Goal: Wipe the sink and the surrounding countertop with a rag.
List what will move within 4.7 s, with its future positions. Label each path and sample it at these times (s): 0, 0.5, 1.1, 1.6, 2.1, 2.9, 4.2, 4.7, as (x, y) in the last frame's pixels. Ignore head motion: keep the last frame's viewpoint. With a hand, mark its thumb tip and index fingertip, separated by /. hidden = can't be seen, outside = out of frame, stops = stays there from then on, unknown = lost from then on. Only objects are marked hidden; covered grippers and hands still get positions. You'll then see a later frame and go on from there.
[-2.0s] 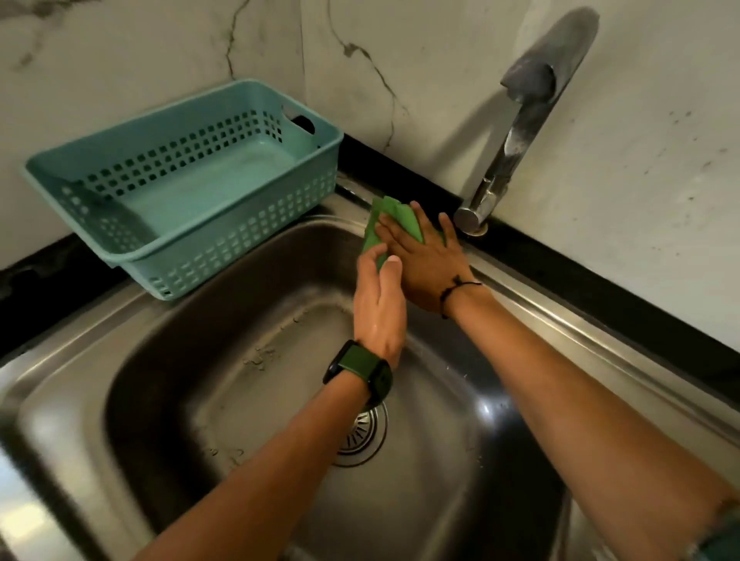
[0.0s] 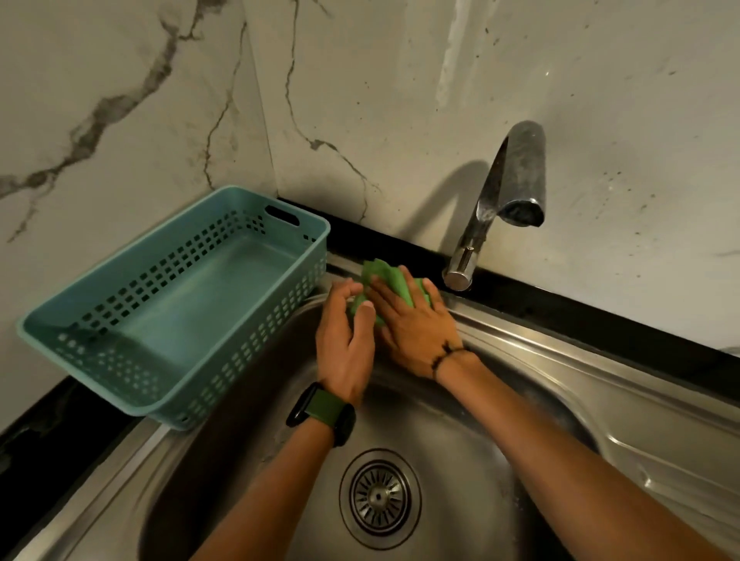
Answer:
green cleaning rag: (387, 283) (392, 289) (398, 295) (342, 262) (467, 326) (544, 327) (576, 359) (664, 416)
left hand: (368, 302)/(371, 285) (384, 302)/(388, 287) (367, 307)/(373, 298) (364, 292)/(366, 276) (366, 309)/(366, 294) (416, 339)/(424, 324) (544, 342)/(554, 336) (686, 426)/(673, 409)

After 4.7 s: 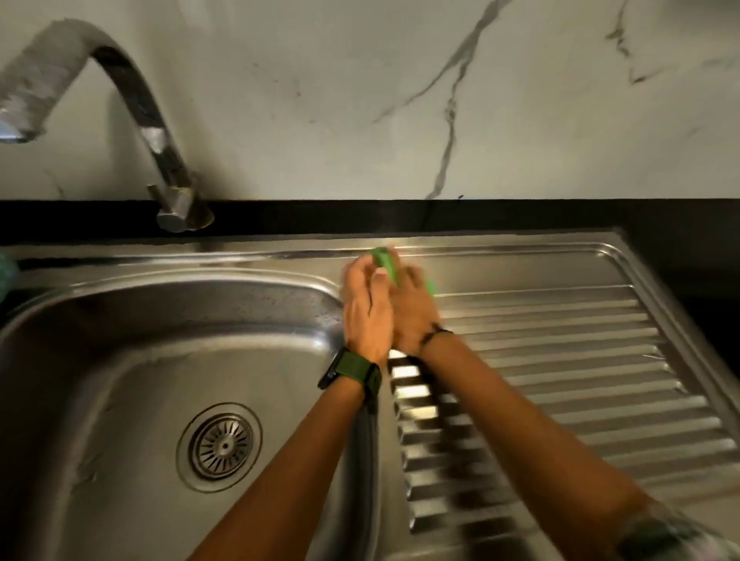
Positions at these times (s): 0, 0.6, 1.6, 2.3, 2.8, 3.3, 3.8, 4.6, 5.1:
green cleaning rag: (388, 265) (605, 259) (538, 217) (399, 247) (609, 286) (416, 300) (620, 305) (656, 320) (419, 320)
left hand: (378, 267)/(379, 258) (395, 266)/(374, 245) (399, 263)/(373, 239) (420, 266)/(402, 252) (420, 293)/(415, 279) (398, 293)/(402, 281) (403, 294)/(413, 285) (406, 305)/(420, 300) (399, 309)/(414, 297)
right hand: (368, 298)/(364, 258) (596, 270)/(610, 251) (531, 234)/(525, 209) (393, 281)/(380, 246) (592, 299)/(592, 282) (415, 333)/(401, 295) (598, 318)/(602, 298) (637, 337)/(637, 308) (404, 360)/(402, 308)

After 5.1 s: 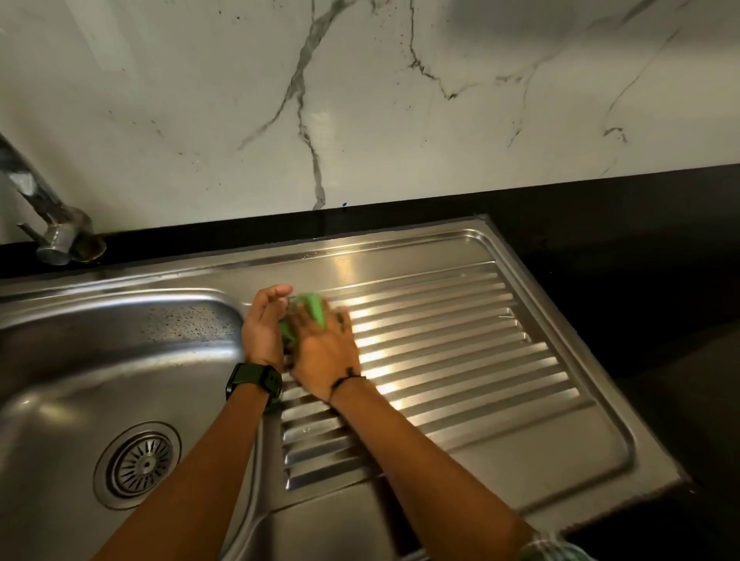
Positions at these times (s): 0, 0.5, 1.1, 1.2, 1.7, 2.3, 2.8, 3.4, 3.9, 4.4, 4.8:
green cleaning rag: (305, 313) (498, 290) (307, 323) (343, 321) (456, 307) (430, 315) (417, 318) (477, 314) (331, 343) (485, 322) (408, 340)
left hand: (282, 305)/(291, 292) (283, 315)/(292, 305) (286, 321)/(298, 304) (291, 321)/(301, 306) (285, 329)/(294, 313) (288, 342)/(302, 329) (287, 340)/(298, 324) (291, 344)/(302, 323) (292, 345)/(301, 323) (296, 368)/(307, 347) (288, 369)/(299, 346)
right hand: (293, 350)/(290, 305) (487, 308)/(485, 285) (298, 358)/(284, 321) (346, 348)/(330, 318) (441, 323)/(447, 295) (429, 340)/(420, 307) (406, 334)/(412, 303) (473, 334)/(472, 304) (317, 372)/(316, 332) (479, 343)/(475, 311) (393, 359)/(393, 325)

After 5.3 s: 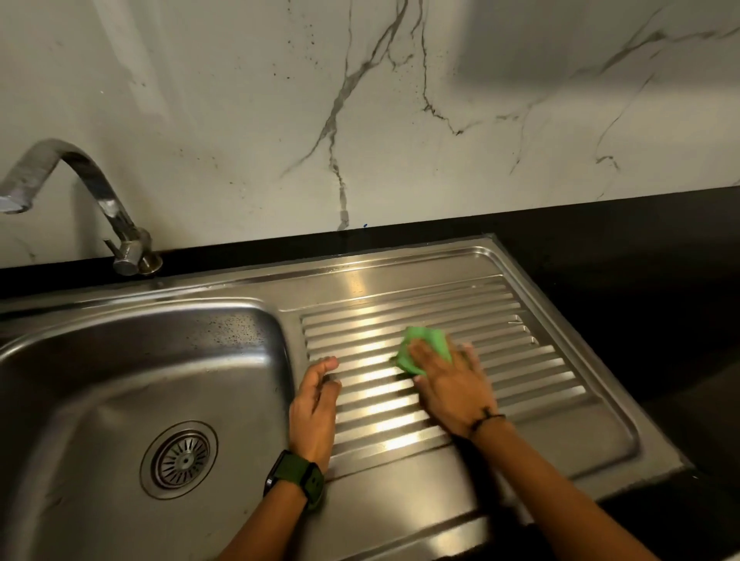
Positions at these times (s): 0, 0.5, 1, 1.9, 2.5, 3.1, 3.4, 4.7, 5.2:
green cleaning rag: (422, 348) (431, 354) (443, 357) (356, 400) (446, 385) (513, 383) (470, 407) (581, 400) (442, 476)
left hand: (334, 381)/(343, 361) (326, 386)/(334, 360) (326, 404)/(324, 370) (339, 421)/(344, 396) (340, 421)/(345, 397) (334, 429)/(346, 413) (344, 440)/(358, 426) (457, 466)/(463, 462) (320, 523)/(308, 517)
right hand: (417, 373)/(408, 343) (417, 373)/(420, 342) (440, 386)/(426, 356) (348, 435)/(341, 390) (425, 404)/(438, 369) (502, 407)/(498, 370) (455, 431)/(457, 389) (564, 423)/(572, 384) (458, 519)/(423, 470)

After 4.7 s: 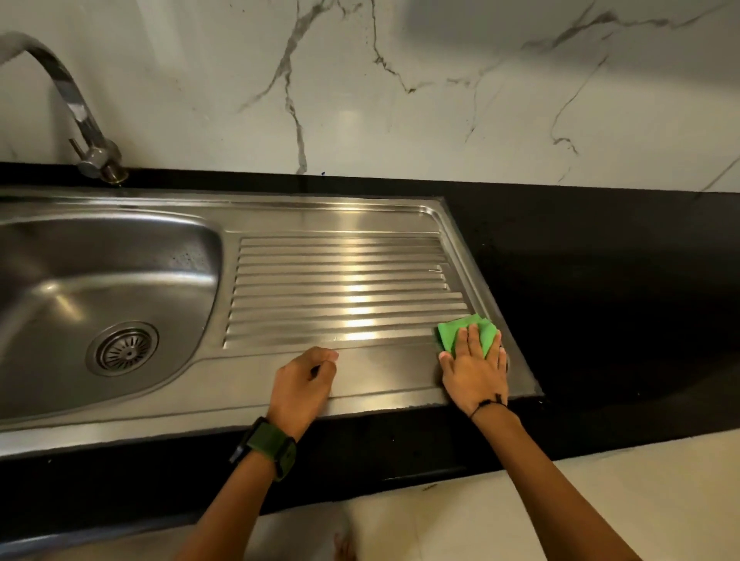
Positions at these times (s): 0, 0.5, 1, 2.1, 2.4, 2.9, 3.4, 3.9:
green cleaning rag: (467, 334) (320, 368) (190, 389) outside outside outside outside outside
left hand: (329, 357)/(338, 357) (205, 382)/(199, 380) (53, 421)/(12, 438) outside outside outside outside outside
right hand: (446, 351)/(465, 322) (325, 401)/(306, 362) (204, 423)/(172, 390) outside outside outside outside outside

